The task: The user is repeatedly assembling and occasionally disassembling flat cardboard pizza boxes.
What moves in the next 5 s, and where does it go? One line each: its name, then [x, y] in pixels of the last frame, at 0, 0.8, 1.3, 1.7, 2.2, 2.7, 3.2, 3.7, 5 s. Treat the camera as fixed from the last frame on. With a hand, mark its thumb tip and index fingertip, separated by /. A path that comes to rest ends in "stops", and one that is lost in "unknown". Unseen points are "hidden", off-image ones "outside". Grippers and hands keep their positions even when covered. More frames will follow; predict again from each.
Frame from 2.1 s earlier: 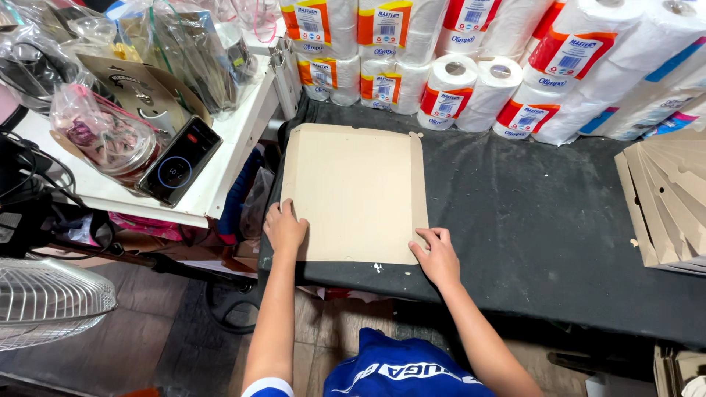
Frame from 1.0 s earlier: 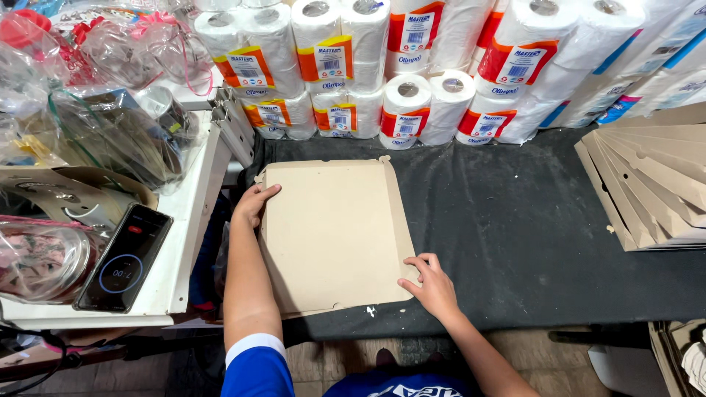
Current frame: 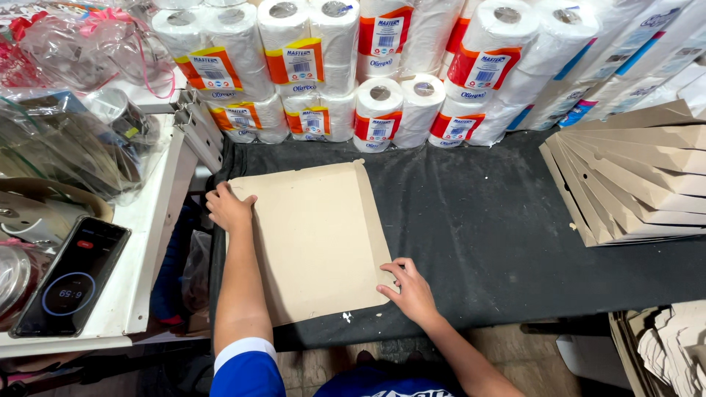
flat cardboard pizza box blank: [312, 240] [302, 243] [289, 242] stops
brown cardboard pizza box tray: [645, 115] [645, 115] [645, 115] [645, 115] outside outside outside [537, 213] [440, 252]
left hand: [254, 197]/[225, 186] [383, 250]/[375, 231] [484, 265]/[483, 256] [611, 208]/[607, 189] [677, 116]/[665, 108] outside [596, 205]/[599, 199] [479, 273]/[483, 269] [484, 332]/[482, 333]
right hand: [378, 288]/[382, 271] [393, 310]/[389, 295] [480, 301]/[479, 290] [539, 297]/[538, 285] [564, 293]/[564, 279] [569, 291]/[565, 279] [565, 285]/[560, 275] [595, 258]/[568, 246] [496, 329]/[506, 286]

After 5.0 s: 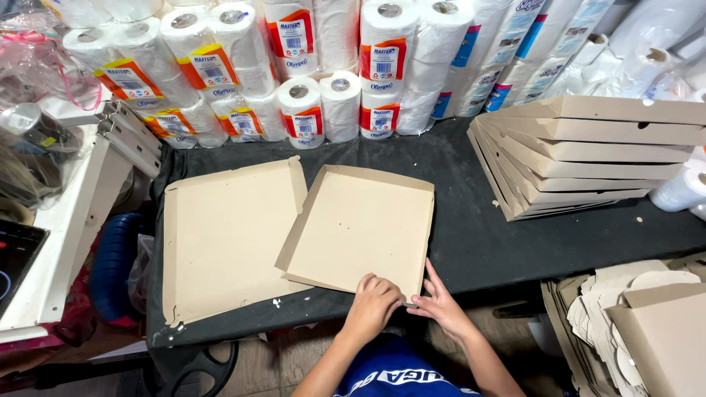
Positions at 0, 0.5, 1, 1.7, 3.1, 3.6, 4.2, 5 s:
brown cardboard pizza box tray: [362, 232] [361, 231] [338, 234] [346, 238] [317, 251] [353, 241] [329, 242] [332, 242]
left hand: [401, 302]/[400, 303] [409, 310]/[397, 303] [383, 292]/[385, 288] [340, 306]/[344, 296] [381, 295]/[381, 283] [344, 311]/[365, 304] [381, 302]/[379, 300] [373, 302]/[379, 287]
right hand: [412, 297]/[428, 259] [421, 292]/[428, 260] [377, 322]/[369, 305] [427, 279]/[416, 270] [375, 333]/[366, 305] [452, 264]/[421, 259] [393, 295]/[386, 289] [406, 298]/[390, 281]

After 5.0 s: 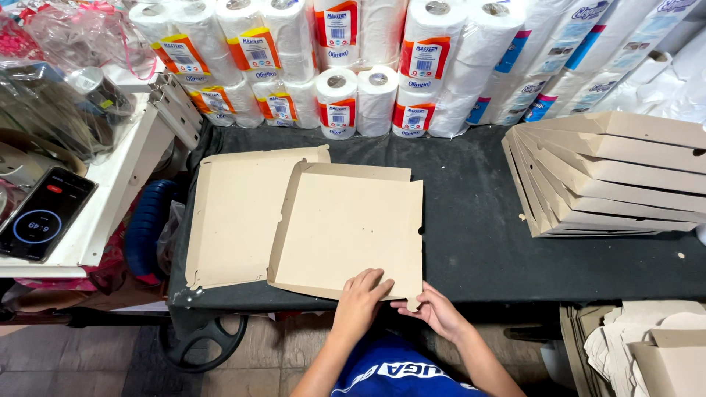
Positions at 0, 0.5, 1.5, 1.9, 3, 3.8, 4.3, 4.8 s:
brown cardboard pizza box tray: [350, 233] [344, 216] [288, 211] [274, 196] [279, 213] [276, 207] [274, 212] [270, 212]
left hand: [383, 297]/[390, 283] [335, 302]/[350, 277] [231, 297]/[217, 284] [229, 266]/[242, 273] [203, 260]/[190, 254] [198, 244]/[202, 244] [211, 263]/[198, 258] [262, 259]/[260, 254]
right hand: [416, 298]/[402, 279] [398, 287]/[386, 275] [340, 277]/[346, 244] [315, 241]/[337, 217] [315, 247]/[327, 227] [314, 247]/[325, 229] [316, 245]/[325, 229] [337, 273]/[330, 259]

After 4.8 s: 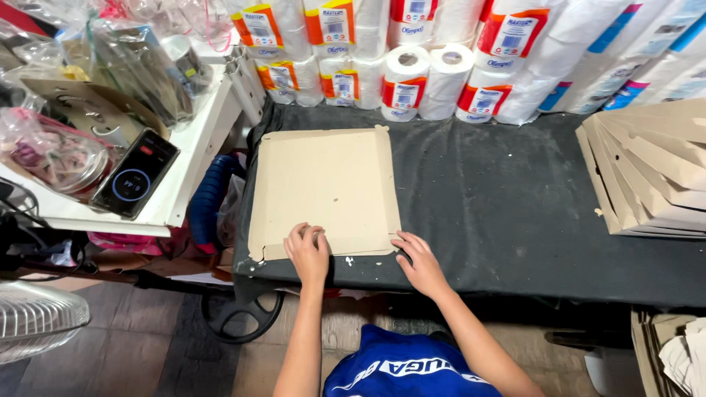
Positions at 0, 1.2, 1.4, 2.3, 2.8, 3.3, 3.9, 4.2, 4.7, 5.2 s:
brown cardboard pizza box tray: [667, 119] [667, 119] [667, 119] outside [704, 121] [435, 192] [414, 215] [415, 216] [433, 224] [458, 222]
left hand: [322, 236]/[320, 231] [675, 172]/[675, 144] outside outside [572, 235]/[580, 243] [453, 286]/[460, 285] [437, 296]/[443, 294] [436, 293]/[438, 293] [411, 286]/[409, 268] [411, 284]/[405, 286]
right hand: [398, 255]/[390, 241] [568, 291]/[564, 276] [574, 293]/[570, 278] [576, 295]/[571, 281] [532, 299]/[531, 280] [498, 303]/[480, 266] [457, 296]/[464, 273] [451, 298]/[465, 274] [508, 288]/[502, 278] [495, 282]/[494, 273]

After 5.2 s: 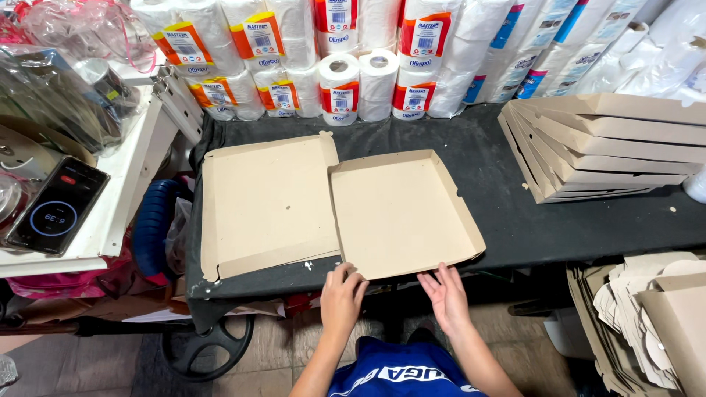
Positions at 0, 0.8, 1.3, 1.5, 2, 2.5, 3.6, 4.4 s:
brown cardboard pizza box tray: [402, 215] [406, 221] [401, 226] [396, 229] [364, 221] [398, 219] [403, 221] [368, 221]
left hand: [366, 282]/[361, 284] [374, 302]/[391, 296] [387, 297]/[381, 283] [369, 282]/[366, 273] [375, 278]/[367, 280] [358, 289]/[372, 277] [388, 306]/[379, 285] [383, 286]/[376, 286]
right hand: [442, 266]/[441, 259] [409, 285]/[413, 274] [430, 286]/[430, 283] [436, 288]/[438, 285] [417, 303]/[399, 277] [430, 272]/[425, 271] [417, 281]/[417, 272] [420, 282]/[412, 272]

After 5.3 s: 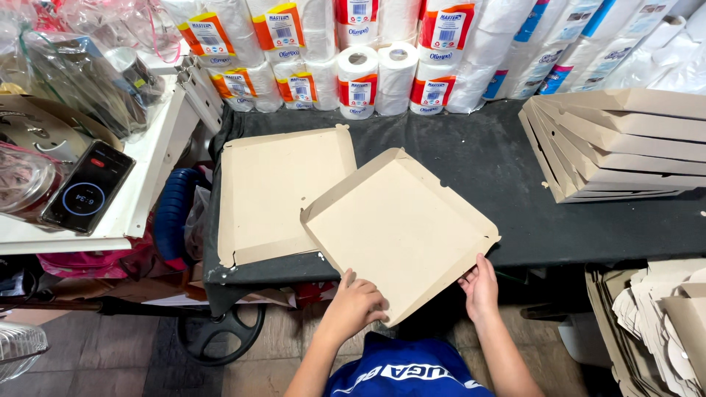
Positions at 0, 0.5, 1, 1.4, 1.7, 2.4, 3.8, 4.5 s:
brown cardboard pizza box tray: [398, 234] [400, 233] [400, 231] [397, 231] [399, 228] [396, 204] [300, 190] [294, 196]
left hand: [389, 321]/[382, 311] [377, 317]/[384, 323] [375, 306]/[387, 317] [394, 330]/[388, 322] [380, 309]/[387, 313] [411, 302]/[406, 281] [274, 260]/[253, 252] [253, 259]/[230, 256]
right hand: [480, 255]/[472, 254] [481, 257]/[472, 257] [481, 256]/[472, 255] [473, 259]/[470, 258] [473, 258]/[467, 258] [434, 271]/[430, 254] [379, 236]/[377, 222] [353, 230]/[360, 201]

